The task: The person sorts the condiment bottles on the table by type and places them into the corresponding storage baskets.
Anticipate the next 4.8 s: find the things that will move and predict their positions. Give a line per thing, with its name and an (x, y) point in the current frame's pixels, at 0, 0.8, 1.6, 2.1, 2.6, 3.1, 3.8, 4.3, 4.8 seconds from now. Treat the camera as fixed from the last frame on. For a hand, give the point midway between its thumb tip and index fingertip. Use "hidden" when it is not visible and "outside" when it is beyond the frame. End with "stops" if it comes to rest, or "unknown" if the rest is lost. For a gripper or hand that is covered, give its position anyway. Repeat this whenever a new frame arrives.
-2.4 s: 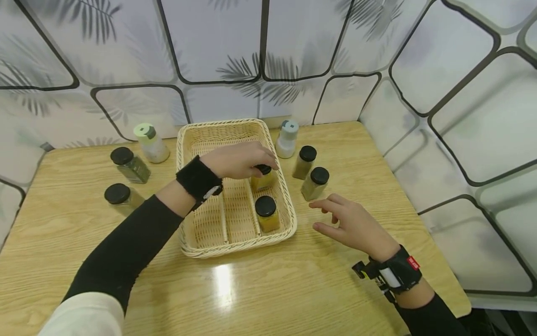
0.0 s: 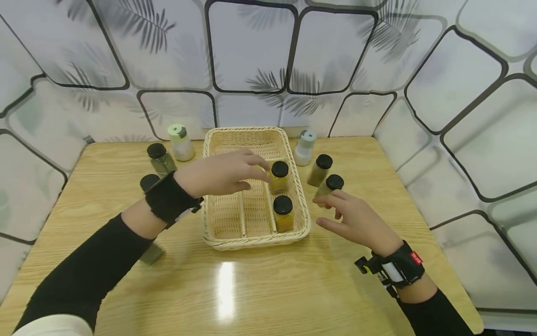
left hand: (261, 186) (226, 199) (201, 210) (201, 214) (192, 215) stops
right hand: (314, 212) (313, 209) (314, 204) (327, 198) (337, 190) (334, 191) (330, 187) (326, 183) (325, 182)

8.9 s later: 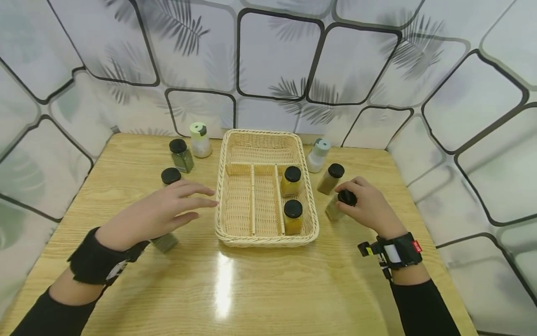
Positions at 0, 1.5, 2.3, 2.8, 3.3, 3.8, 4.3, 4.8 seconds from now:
beige spice jar with black lid: (340, 205) (336, 205) (324, 202) (319, 199) (314, 197) (302, 194) (296, 192) (288, 198)
left hand: (209, 209) (209, 213) (203, 216) (200, 214) (199, 215) stops
right hand: (336, 197) (333, 199) (322, 198) (316, 196) (310, 192) (300, 188) (293, 188) (286, 193)

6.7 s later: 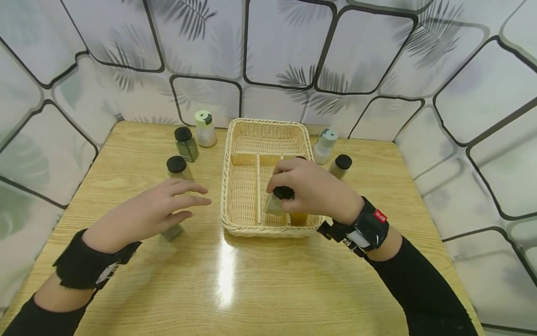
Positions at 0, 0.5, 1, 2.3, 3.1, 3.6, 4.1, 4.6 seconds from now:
beige spice jar with black lid: (279, 200) (276, 203) (274, 206) (271, 207) (271, 210) stops
right hand: (275, 196) (273, 199) (271, 203) (269, 204) (269, 206) stops

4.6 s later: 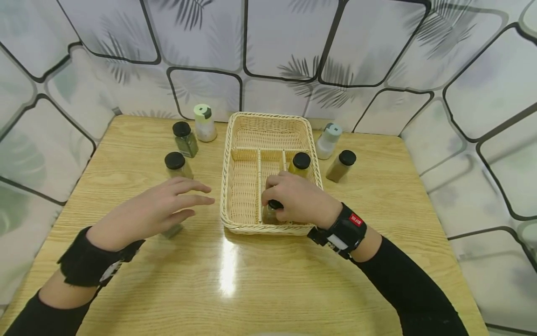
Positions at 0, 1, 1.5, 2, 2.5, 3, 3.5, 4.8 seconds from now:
right hand: (271, 208) (270, 206) (270, 205) (270, 204) (289, 195) (308, 189) (323, 183) (338, 168)

